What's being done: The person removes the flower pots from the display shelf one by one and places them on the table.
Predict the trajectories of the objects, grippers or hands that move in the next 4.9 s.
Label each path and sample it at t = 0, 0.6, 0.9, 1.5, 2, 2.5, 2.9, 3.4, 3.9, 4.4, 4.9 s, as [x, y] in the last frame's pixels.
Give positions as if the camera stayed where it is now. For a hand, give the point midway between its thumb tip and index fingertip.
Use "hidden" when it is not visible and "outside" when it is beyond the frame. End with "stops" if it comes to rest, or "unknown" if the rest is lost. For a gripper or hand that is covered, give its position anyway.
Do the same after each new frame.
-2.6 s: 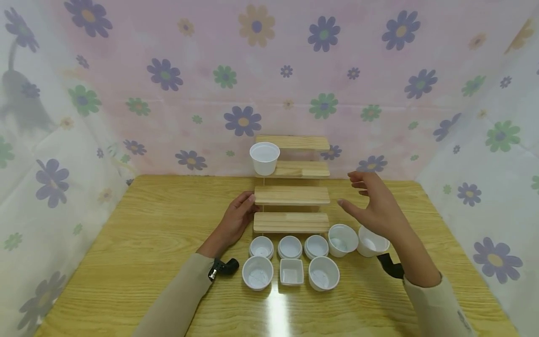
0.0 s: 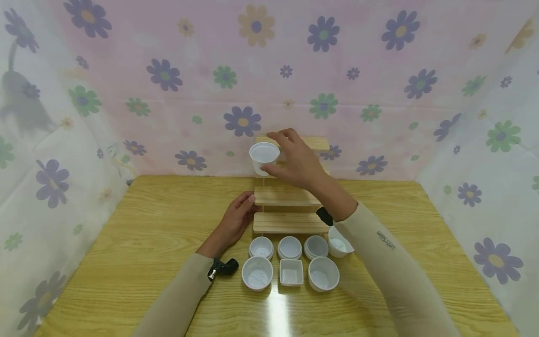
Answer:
white round plastic flower pot: [264, 158] [263, 158] [263, 159] [266, 159] [271, 162] [277, 168] [285, 174] [299, 179] [308, 189] [319, 201] [333, 206]
right hand: [259, 152] [253, 152] [253, 153] [258, 156] [262, 160] [268, 166] [275, 172] [288, 178] [296, 186] [306, 197] [322, 204]

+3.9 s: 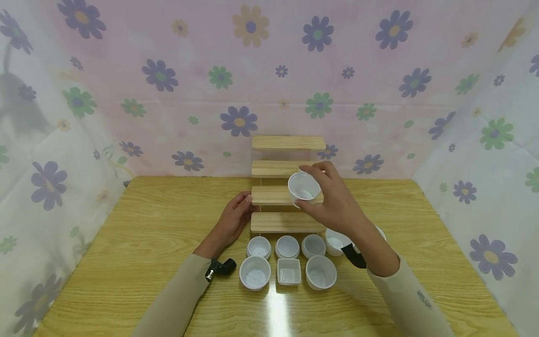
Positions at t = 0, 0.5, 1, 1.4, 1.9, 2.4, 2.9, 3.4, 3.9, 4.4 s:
white round plastic flower pot: [304, 188] [315, 199] [329, 205] [339, 207] [352, 209] [365, 211] [375, 214] [386, 216] [397, 220] [403, 224]
right hand: [293, 186] [303, 196] [318, 203] [329, 204] [342, 206] [355, 207] [364, 211] [375, 212] [388, 214] [394, 220]

